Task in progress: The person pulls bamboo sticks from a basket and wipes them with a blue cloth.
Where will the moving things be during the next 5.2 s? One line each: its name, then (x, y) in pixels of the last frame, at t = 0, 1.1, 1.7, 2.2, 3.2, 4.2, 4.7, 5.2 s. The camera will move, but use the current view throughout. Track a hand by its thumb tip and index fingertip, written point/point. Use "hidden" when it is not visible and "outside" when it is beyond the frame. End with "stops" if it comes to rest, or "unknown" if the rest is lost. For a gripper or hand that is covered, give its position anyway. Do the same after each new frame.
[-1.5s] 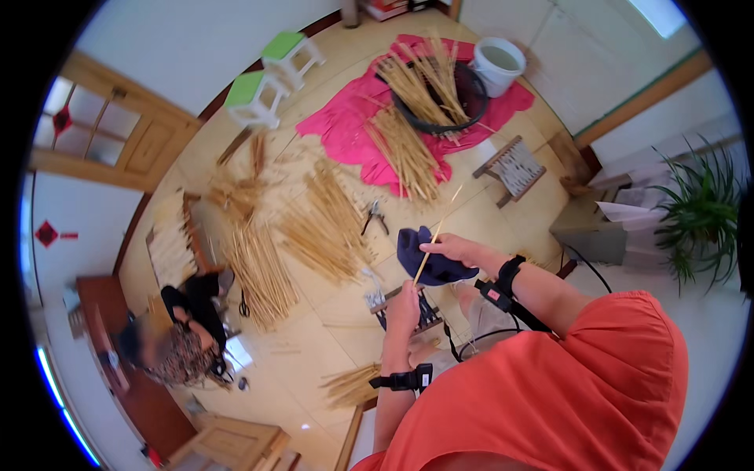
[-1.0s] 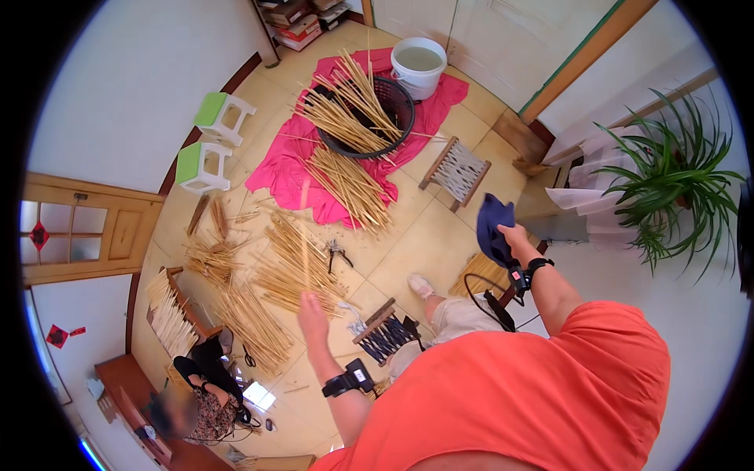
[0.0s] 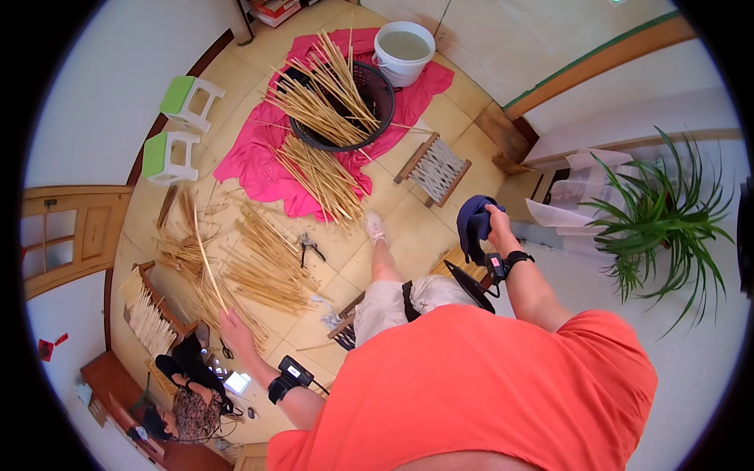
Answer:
dark blue cloth: (474, 224) (443, 35) (399, 18) (370, 30) (344, 81) (353, 88) (335, 65) (337, 73)
thin bamboo stick: (207, 265) (199, 163) (296, 56) (300, 81) (326, 94) (321, 85) (312, 71) (309, 74)
left hand: (230, 312)/(231, 311) (211, 196)/(211, 201) (313, 70)/(314, 78) (326, 88)/(330, 90) (342, 94)/(340, 99) (335, 88)/(328, 84) (335, 81)/(326, 81) (324, 76)/(321, 79)
right hand: (486, 205)/(484, 208) (458, 20)/(454, 24) (405, 13)/(404, 18) (381, 26)/(379, 30) (360, 83)/(358, 82) (360, 55)/(349, 75) (344, 61)/(337, 59) (341, 58)/(336, 59)

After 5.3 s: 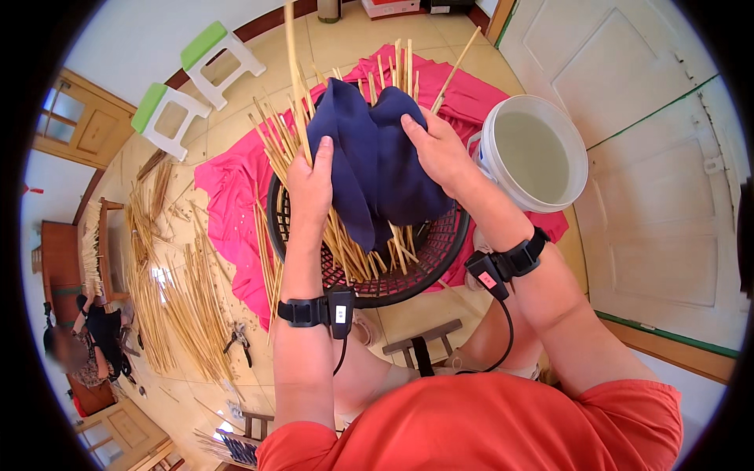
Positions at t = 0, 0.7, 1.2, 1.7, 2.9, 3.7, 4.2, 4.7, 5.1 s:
dark blue cloth: (375, 159) (405, 160) (397, 132) (384, 131) (378, 177) (382, 201) (400, 141) (381, 139) (394, 139)
thin bamboo stick: (302, 124) (336, 113) (322, 117) (249, 157) (293, 130) (358, 124) (335, 117) (390, 119) (397, 130)
left hand: (330, 140)/(331, 139) (370, 147)/(383, 131) (358, 139)/(357, 153) (270, 145)/(275, 146) (322, 137)/(332, 140) (388, 172)/(383, 163) (353, 142)/(383, 157) (380, 156)/(389, 167) (386, 166)/(397, 181)
right hand: (404, 118)/(395, 114) (415, 124)/(402, 129) (435, 103)/(411, 106) (442, 93)/(414, 92) (396, 131)/(388, 133) (410, 158)/(411, 134) (413, 105)/(392, 106) (414, 110)/(389, 110) (420, 95)/(405, 98)

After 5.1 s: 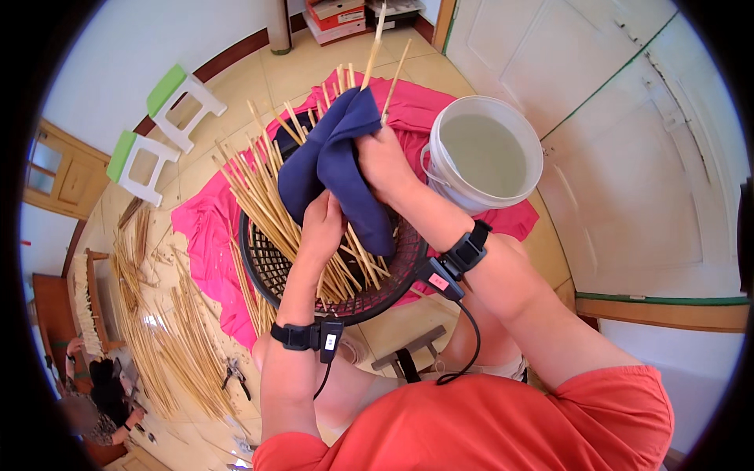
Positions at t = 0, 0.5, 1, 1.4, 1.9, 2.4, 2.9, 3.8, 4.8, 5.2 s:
dark blue cloth: (336, 162) (371, 125) (355, 143) (356, 138) (331, 163) (359, 136) (324, 175) (383, 128) (332, 202) (327, 235)
thin bamboo stick: (342, 153) (358, 168) (342, 154) (360, 167) (333, 152) (355, 162) (325, 152) (370, 164) (320, 149) (283, 178)
left hand: (336, 188)/(349, 200) (344, 202)/(339, 232) (330, 194)/(340, 221) (349, 202)/(356, 210) (328, 190)/(332, 199) (340, 204)/(341, 208) (329, 191)/(334, 192) (334, 201)/(350, 232) (301, 189)/(307, 206) (270, 165)/(284, 166)
right hand: (353, 118)/(340, 123) (407, 75)/(387, 77) (374, 103)/(353, 111) (388, 85)/(372, 92) (344, 132)/(330, 134) (388, 91)/(375, 93) (330, 157)/(319, 159) (421, 75)/(400, 76) (330, 172)/(322, 177) (320, 212)/(316, 209)

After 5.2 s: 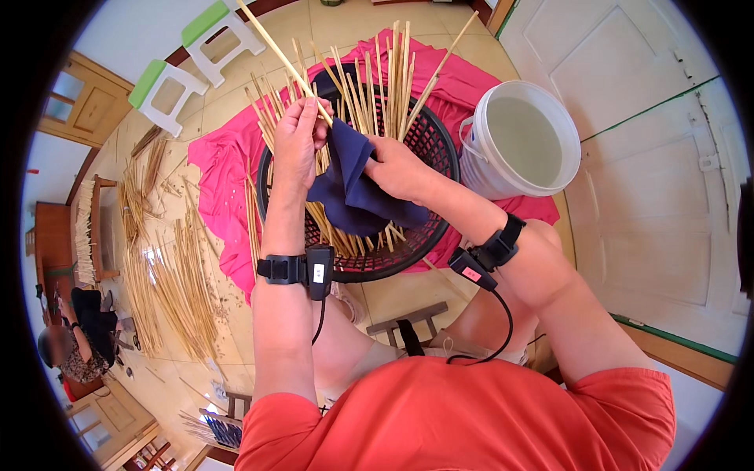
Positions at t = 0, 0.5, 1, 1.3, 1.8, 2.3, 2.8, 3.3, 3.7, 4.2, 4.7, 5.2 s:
dark blue cloth: (357, 183) (363, 201) (383, 128) (389, 137) (434, 100) (448, 96) (458, 98) (461, 113) (464, 118) (461, 118) (459, 112) (442, 95)
thin bamboo stick: (324, 114) (283, 138) (376, 101) (387, 107) (268, 149) (258, 167) hidden hidden hidden hidden hidden hidden
thick bamboo stick: hidden hidden hidden hidden hidden hidden hidden hidden hidden hidden (343, 153) (342, 82)
left hand: (313, 99)/(327, 102) (238, 113)/(243, 108) (369, 123)/(379, 128) (382, 137)/(395, 133) (283, 156)/(286, 155) (274, 194)/(272, 191) (299, 189)/(289, 181) (381, 218)/(370, 227) (388, 226)/(372, 229) (380, 230)/(375, 232) (368, 190)/(371, 192) (349, 119)/(363, 118)
right hand: (355, 156)/(350, 154) (359, 172)/(356, 168) (390, 105)/(381, 105) (389, 114)/(381, 111) (473, 58)/(463, 55) (489, 57)/(476, 52) (507, 56)/(492, 48) (513, 59)/(497, 51) (510, 55)/(495, 49) (502, 53)/(490, 44) (501, 51)/(489, 43) (464, 59)/(449, 57)

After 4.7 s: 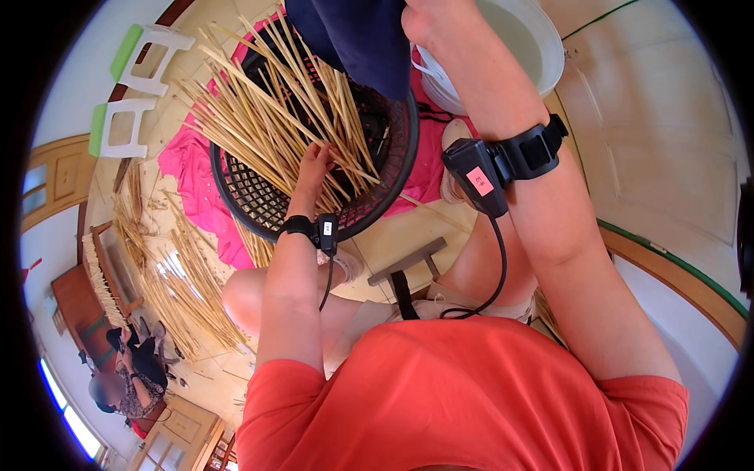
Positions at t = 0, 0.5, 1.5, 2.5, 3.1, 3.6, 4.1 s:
dark blue cloth: (357, 35) (327, 25) (284, 55) (334, 15) (316, 40) (299, 54) outside
thick bamboo stick: (286, 115) (216, 68) (302, 33) (339, 83) (334, 82) (318, 62) (348, 37)
left hand: (325, 143)/(330, 143) (239, 99)/(253, 91) (313, 122)/(328, 159) (339, 122)/(350, 132) (326, 108)/(339, 141) (303, 96)/(319, 99) (301, 116)/(301, 128)

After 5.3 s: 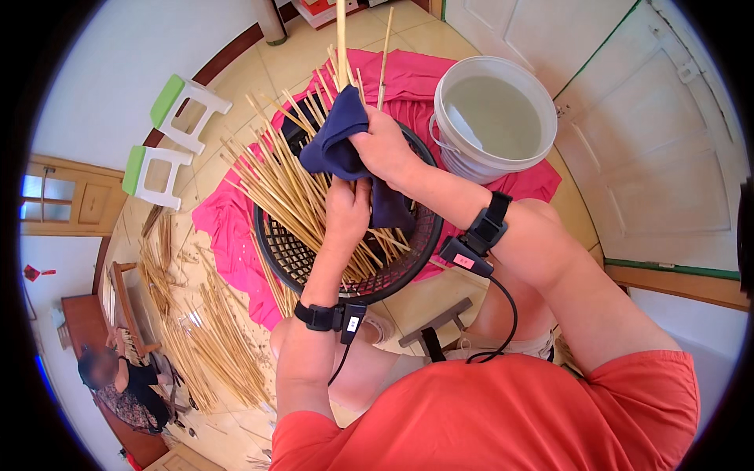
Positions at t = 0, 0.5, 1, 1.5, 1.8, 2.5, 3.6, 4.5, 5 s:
dark blue cloth: (348, 144) (397, 85) (410, 83) (342, 154) (358, 138) (388, 91) (338, 240) stops
thick bamboo stick: (345, 112) (405, 133) (399, 124) (342, 110) (354, 124) (376, 127) (268, 183) (229, 198) (247, 181)
left hand: (363, 172)/(359, 161) (382, 202)/(378, 237) (374, 183)/(370, 217) (346, 168)/(346, 156) (356, 182)/(368, 186) (356, 186)/(358, 201) (245, 160)/(257, 166) (195, 181)/(204, 182) (232, 168)/(243, 168)
right hand: (350, 123)/(346, 116) (433, 32)/(421, 37) (430, 42)/(419, 43) (344, 119)/(338, 118) (356, 97)/(348, 97) (412, 45)/(400, 47) (324, 220)/(314, 221) (329, 204)/(328, 218) (319, 207)/(319, 216)

